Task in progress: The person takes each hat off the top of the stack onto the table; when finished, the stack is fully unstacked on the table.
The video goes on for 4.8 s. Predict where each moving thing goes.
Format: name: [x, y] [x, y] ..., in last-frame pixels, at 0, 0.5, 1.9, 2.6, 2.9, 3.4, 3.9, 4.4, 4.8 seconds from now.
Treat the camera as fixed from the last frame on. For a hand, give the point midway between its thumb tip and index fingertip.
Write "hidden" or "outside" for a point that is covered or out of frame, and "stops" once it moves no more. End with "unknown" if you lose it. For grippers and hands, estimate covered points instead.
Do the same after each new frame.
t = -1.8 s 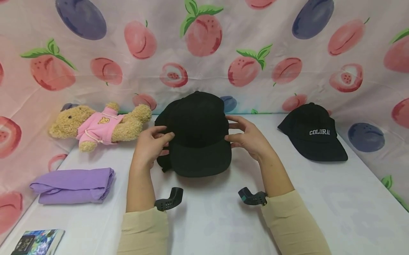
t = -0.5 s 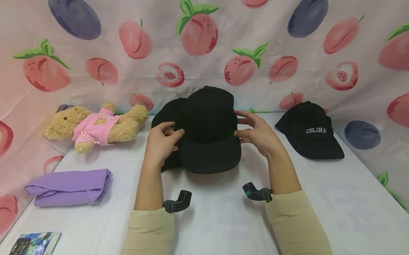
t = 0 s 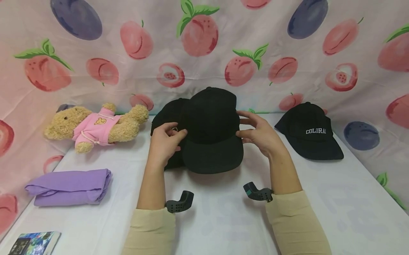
plain black baseball cap: [211, 130] [218, 129] [230, 129] [233, 127] [235, 128] [240, 129] [247, 131] [250, 133] [254, 135]
left hand: [184, 127] [191, 127] [204, 126] [208, 124] [210, 125] [217, 128] [223, 129] [227, 133] [231, 134]
right hand: [238, 122] [244, 120] [255, 122] [257, 120] [258, 121] [264, 122] [270, 123] [273, 125] [277, 127]

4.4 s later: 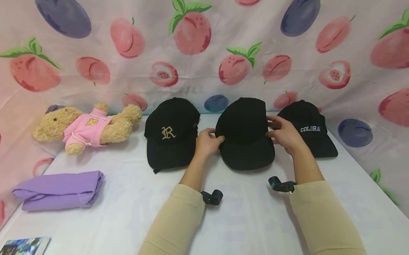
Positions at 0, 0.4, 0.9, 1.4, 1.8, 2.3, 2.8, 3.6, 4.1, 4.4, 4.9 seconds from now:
plain black baseball cap: [245, 132] [249, 134] [252, 135] [256, 135] [260, 134] [261, 130] [261, 127] [261, 123] stops
left hand: [221, 133] [226, 134] [228, 134] [232, 135] [236, 134] [239, 131] [243, 132] [249, 129] [253, 129] [254, 129] [249, 129]
right hand: [268, 124] [272, 126] [274, 128] [278, 129] [282, 128] [283, 127] [281, 125] [281, 120] [280, 119] [280, 119] [282, 115]

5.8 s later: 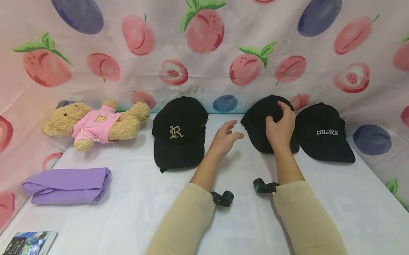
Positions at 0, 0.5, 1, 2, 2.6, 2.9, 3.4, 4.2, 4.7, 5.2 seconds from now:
left hand: [241, 127] [236, 127] [228, 125] [214, 119] [199, 113] [189, 111] [174, 111] [157, 116] [158, 124] [157, 131]
right hand: [275, 109] [262, 110] [248, 110] [227, 113] [219, 114] [214, 116] [209, 117] [206, 121] [203, 126] [201, 130]

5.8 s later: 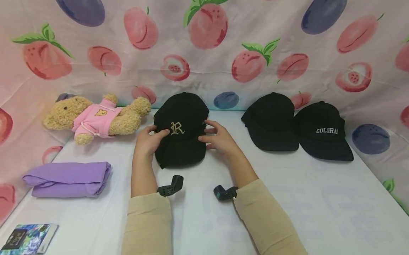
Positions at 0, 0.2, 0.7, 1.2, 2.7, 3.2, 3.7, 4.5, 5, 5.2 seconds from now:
black cap with gold letter R: [181, 129] [181, 129] [181, 129] [182, 127] [186, 120] [190, 117] [192, 115] [199, 113] [205, 112] [205, 112]
left hand: [162, 128] [163, 128] [164, 127] [165, 125] [169, 115] [172, 113] [174, 111] [180, 109] [186, 108] [187, 109]
right hand: [202, 129] [202, 129] [201, 129] [203, 126] [210, 117] [214, 114] [216, 113] [223, 111] [229, 110] [230, 110]

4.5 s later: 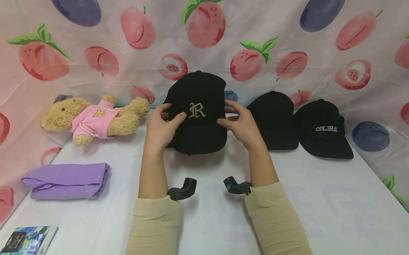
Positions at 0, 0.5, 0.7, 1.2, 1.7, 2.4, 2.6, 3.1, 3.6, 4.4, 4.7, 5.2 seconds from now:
black cap with gold letter R: [197, 113] [203, 112] [204, 112] [210, 113] [216, 114] [228, 119] [232, 120] [233, 122] [229, 121] [227, 118] stops
left hand: [178, 109] [184, 108] [185, 108] [191, 110] [198, 112] [212, 120] [214, 122] [219, 125] [215, 125] [215, 124] [217, 123] [215, 120]
right hand: [222, 110] [227, 109] [229, 109] [234, 110] [239, 111] [251, 115] [253, 117] [253, 120] [249, 120] [243, 120] stops

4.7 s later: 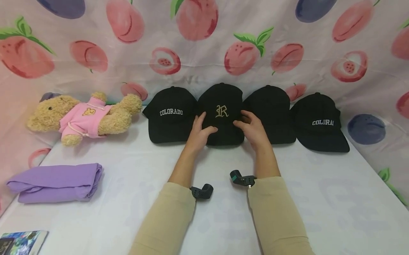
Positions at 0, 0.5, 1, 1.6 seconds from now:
left hand: [212, 119] [210, 116] [208, 114] [206, 113]

